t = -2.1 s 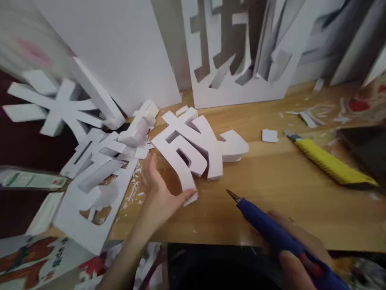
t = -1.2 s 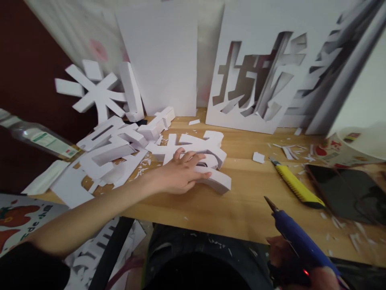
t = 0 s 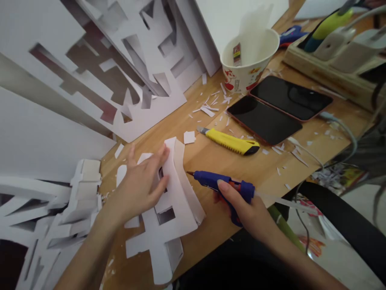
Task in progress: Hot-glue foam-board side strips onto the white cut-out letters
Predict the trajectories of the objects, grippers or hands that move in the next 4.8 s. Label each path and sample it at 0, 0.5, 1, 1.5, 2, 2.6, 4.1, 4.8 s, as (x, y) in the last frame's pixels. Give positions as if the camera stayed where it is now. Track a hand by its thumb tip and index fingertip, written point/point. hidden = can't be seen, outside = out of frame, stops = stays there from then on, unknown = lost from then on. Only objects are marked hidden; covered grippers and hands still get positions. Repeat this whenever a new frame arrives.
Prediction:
white 3D foam-board character 成: (162, 205) (166, 204) (158, 218) (166, 189) (167, 183) (135, 194) (122, 195) (126, 190)
blue hot glue gun: (226, 185) (225, 180) (228, 186) (226, 192) (226, 195) (243, 163) (233, 167) (233, 167)
left hand: (169, 175)/(170, 145) (165, 170)/(166, 148) (186, 193)/(172, 145) (194, 225)/(177, 185) (190, 221)/(178, 191) (156, 224)/(147, 202) (183, 156)/(159, 133) (176, 150)/(162, 134)
right hand: (215, 178)/(215, 200) (216, 175)/(216, 196) (215, 187)/(220, 201) (215, 194)/(219, 205) (212, 199)/(223, 205) (226, 163)/(236, 169) unknown

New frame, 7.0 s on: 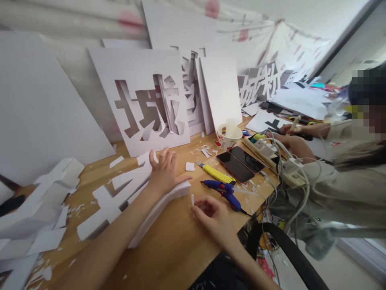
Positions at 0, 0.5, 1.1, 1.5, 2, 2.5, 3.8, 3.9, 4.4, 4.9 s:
small thin white foam strip: (192, 201) (190, 191) (186, 191) (184, 192) (180, 192) (175, 195) (164, 208) (165, 208) (173, 197) (170, 199)
right hand: (192, 204)/(192, 206) (189, 196)/(190, 199) (185, 197)/(185, 201) (185, 196)/(185, 200) (180, 197)/(179, 201) (176, 199)/(176, 204) (168, 214)/(165, 216) (168, 216)/(165, 218) (176, 202)/(172, 204) (173, 203)/(169, 205)

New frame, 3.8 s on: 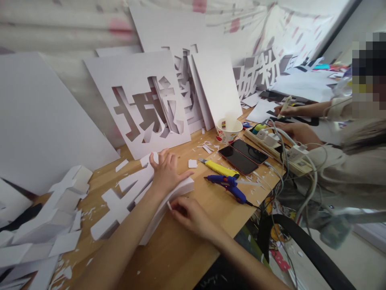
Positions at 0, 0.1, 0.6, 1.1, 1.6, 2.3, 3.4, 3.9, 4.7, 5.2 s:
small thin white foam strip: (169, 206) (171, 206) (178, 195) (175, 197) (176, 197) (177, 194) (192, 187) (216, 185) (210, 240) outside
left hand: (191, 168)/(180, 158) (190, 168)/(180, 159) (189, 168)/(180, 160) (191, 169)/(181, 160) (191, 170)/(181, 160) (188, 168)/(181, 162) (185, 167)/(181, 162) (184, 167)/(181, 163) (184, 167)/(181, 168) (184, 168)/(181, 169)
right hand: (174, 211)/(172, 214) (175, 213)/(172, 216) (181, 200)/(178, 202) (178, 201)/(175, 204) (178, 201)/(176, 202) (179, 198)/(179, 199) (188, 189)/(191, 193) (209, 190)/(211, 187) (348, 155)/(353, 157) (205, 283)/outside

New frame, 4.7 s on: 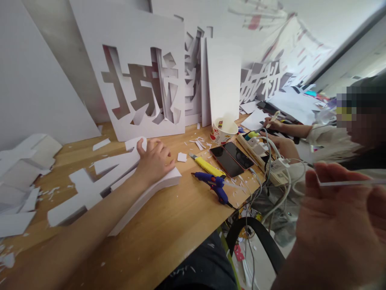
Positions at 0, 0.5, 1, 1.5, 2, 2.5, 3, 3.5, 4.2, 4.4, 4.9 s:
white 3D foam-board character 成: (115, 179) (118, 178) (125, 173) (121, 177) (117, 179) (121, 174) (120, 175) (120, 177) (120, 174) (123, 170) (139, 168)
small thin white foam strip: (190, 239) outside (206, 198) (161, 197) (189, 235) (193, 203) (152, 199) (220, 171) (187, 223) (186, 211) (156, 197)
left hand: (173, 158)/(170, 159) (173, 159)/(169, 160) (174, 158)/(170, 157) (172, 158)/(169, 159) (178, 164)/(171, 164) (180, 168)/(170, 170) (179, 169)/(172, 163) (179, 168)/(176, 169) (168, 195)/(167, 198) (162, 203)/(165, 203) (133, 249)/(146, 213)
right hand: (347, 176)/(351, 179) (178, 284)/outside (210, 203)/(213, 201) (151, 194)/(163, 211) (191, 232)/(202, 245) (195, 204)/(199, 218) (153, 198)/(154, 204) (252, 196)/(244, 197) (190, 222)/(195, 233) (187, 213)/(190, 222) (160, 199)/(157, 203)

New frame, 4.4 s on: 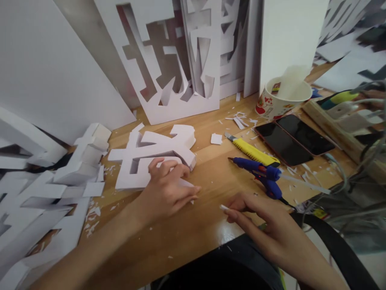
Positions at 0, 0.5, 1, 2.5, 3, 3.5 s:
white 3D foam-board character 成: (156, 157) (171, 154) (173, 154) (164, 164) stops
small thin white foam strip: (224, 208) (190, 186) (211, 214) hidden hidden (337, 103)
left hand: (196, 193)/(199, 192) (172, 228)/(181, 201) (171, 226)/(177, 194) (148, 213)/(160, 179) (150, 207)/(163, 178) (151, 211)/(164, 182)
right hand: (227, 211)/(230, 221) (194, 188)/(191, 191) (213, 213)/(219, 224) unknown

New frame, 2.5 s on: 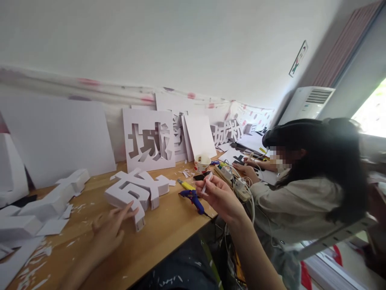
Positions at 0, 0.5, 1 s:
small thin white foam strip: (204, 188) (207, 179) (193, 160)
right hand: (206, 181)/(206, 183) (209, 174)/(214, 177) (190, 159)/(193, 162)

